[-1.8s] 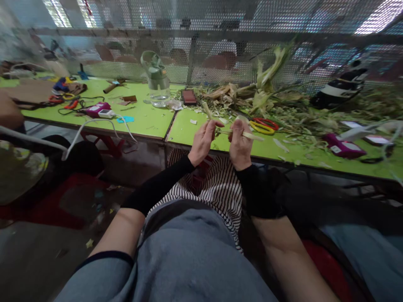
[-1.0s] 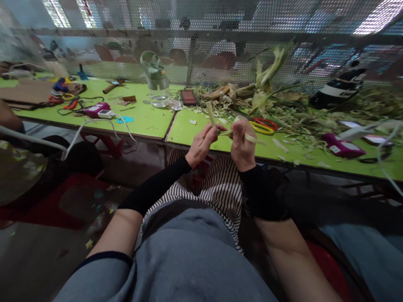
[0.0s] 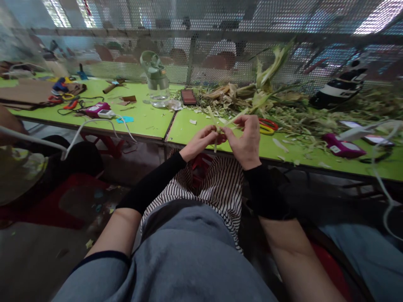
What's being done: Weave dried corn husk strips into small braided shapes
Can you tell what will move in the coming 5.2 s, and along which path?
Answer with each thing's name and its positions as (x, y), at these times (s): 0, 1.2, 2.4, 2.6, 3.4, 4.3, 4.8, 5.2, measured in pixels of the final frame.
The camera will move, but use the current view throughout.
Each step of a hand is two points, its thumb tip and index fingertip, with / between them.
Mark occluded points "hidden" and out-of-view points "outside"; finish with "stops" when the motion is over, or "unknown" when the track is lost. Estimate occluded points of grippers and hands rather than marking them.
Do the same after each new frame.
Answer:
right hand: (222, 126)/(229, 124) (225, 121)/(225, 123) (214, 127)/(222, 127) (218, 125)/(224, 128) (225, 126)/(227, 124) (218, 134)/(216, 135) (224, 131)/(228, 132) (223, 135)/(218, 134)

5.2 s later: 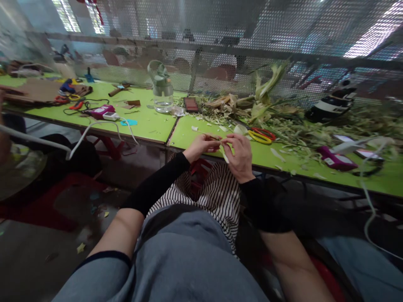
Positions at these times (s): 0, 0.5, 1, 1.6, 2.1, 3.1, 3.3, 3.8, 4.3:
left hand: (222, 142)/(222, 140) (221, 144)/(224, 143) (222, 146)/(225, 144) (229, 140)/(225, 141) (227, 139)/(224, 142) (230, 146)/(225, 151) (225, 147)/(224, 152) (227, 144)/(223, 150) (223, 144)/(222, 148)

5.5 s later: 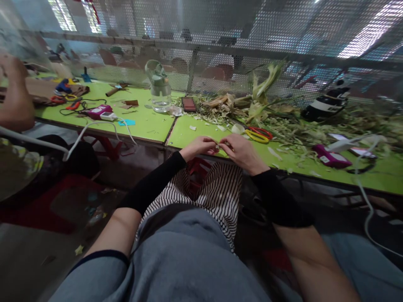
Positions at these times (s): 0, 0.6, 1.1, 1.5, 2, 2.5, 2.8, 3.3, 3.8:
right hand: (218, 144)/(219, 147) (222, 141)/(221, 144) (218, 146)/(218, 148) (218, 146)/(219, 149) (221, 144)/(221, 145) (221, 143)/(222, 143) (222, 144)/(222, 143) (218, 144)/(221, 143) (220, 139)/(224, 140)

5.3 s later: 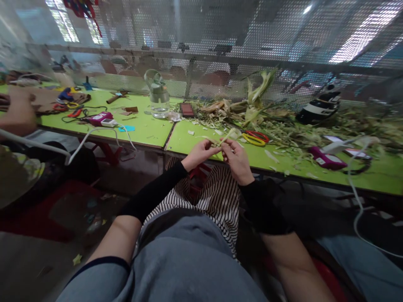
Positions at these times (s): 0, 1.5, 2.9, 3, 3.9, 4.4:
braided corn husk strips: (221, 146) (219, 150) (220, 149) (220, 150) (219, 152) (220, 157)
left hand: (225, 148)/(218, 146) (219, 137)/(215, 149) (218, 149)/(215, 157) (218, 148)/(217, 156) (222, 156)/(218, 154) (218, 161)/(216, 161)
right hand: (219, 141)/(219, 141) (223, 141)/(219, 149) (218, 147)/(223, 154) (220, 146)/(224, 153) (222, 143)/(221, 146) (223, 152)/(222, 146)

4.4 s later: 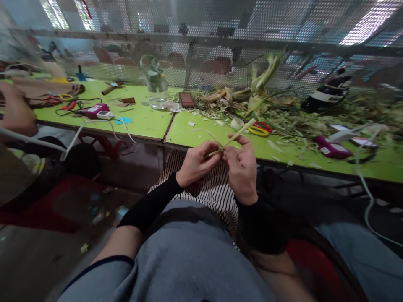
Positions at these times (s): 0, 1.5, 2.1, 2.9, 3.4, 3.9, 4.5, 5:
left hand: (221, 153)/(218, 152) (216, 141)/(224, 146) (223, 155)/(222, 151) (214, 148)/(216, 148) (215, 148)/(215, 149) (214, 156)/(220, 151) (220, 155)/(220, 152) (224, 154)/(220, 155)
right hand: (225, 142)/(225, 137) (231, 148)/(223, 152) (224, 147)/(224, 147) (224, 141)/(223, 144) (215, 149)/(216, 154) (221, 149)/(224, 151) stops

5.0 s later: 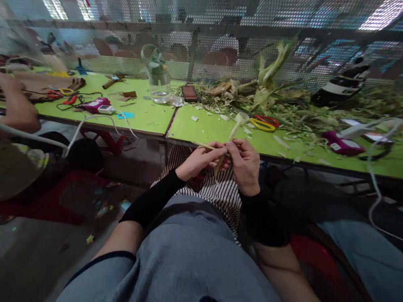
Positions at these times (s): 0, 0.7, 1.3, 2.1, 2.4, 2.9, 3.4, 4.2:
braided corn husk strips: (225, 150) (223, 151) (226, 154) (226, 155) (224, 161) (223, 149) (226, 145) (219, 150)
right hand: (226, 141)/(227, 147) (229, 137)/(223, 144) (226, 154)/(229, 151) (227, 152)/(227, 155) (226, 151)/(226, 155) (228, 146)/(228, 149) (221, 150)/(223, 154) (223, 152)/(221, 157)

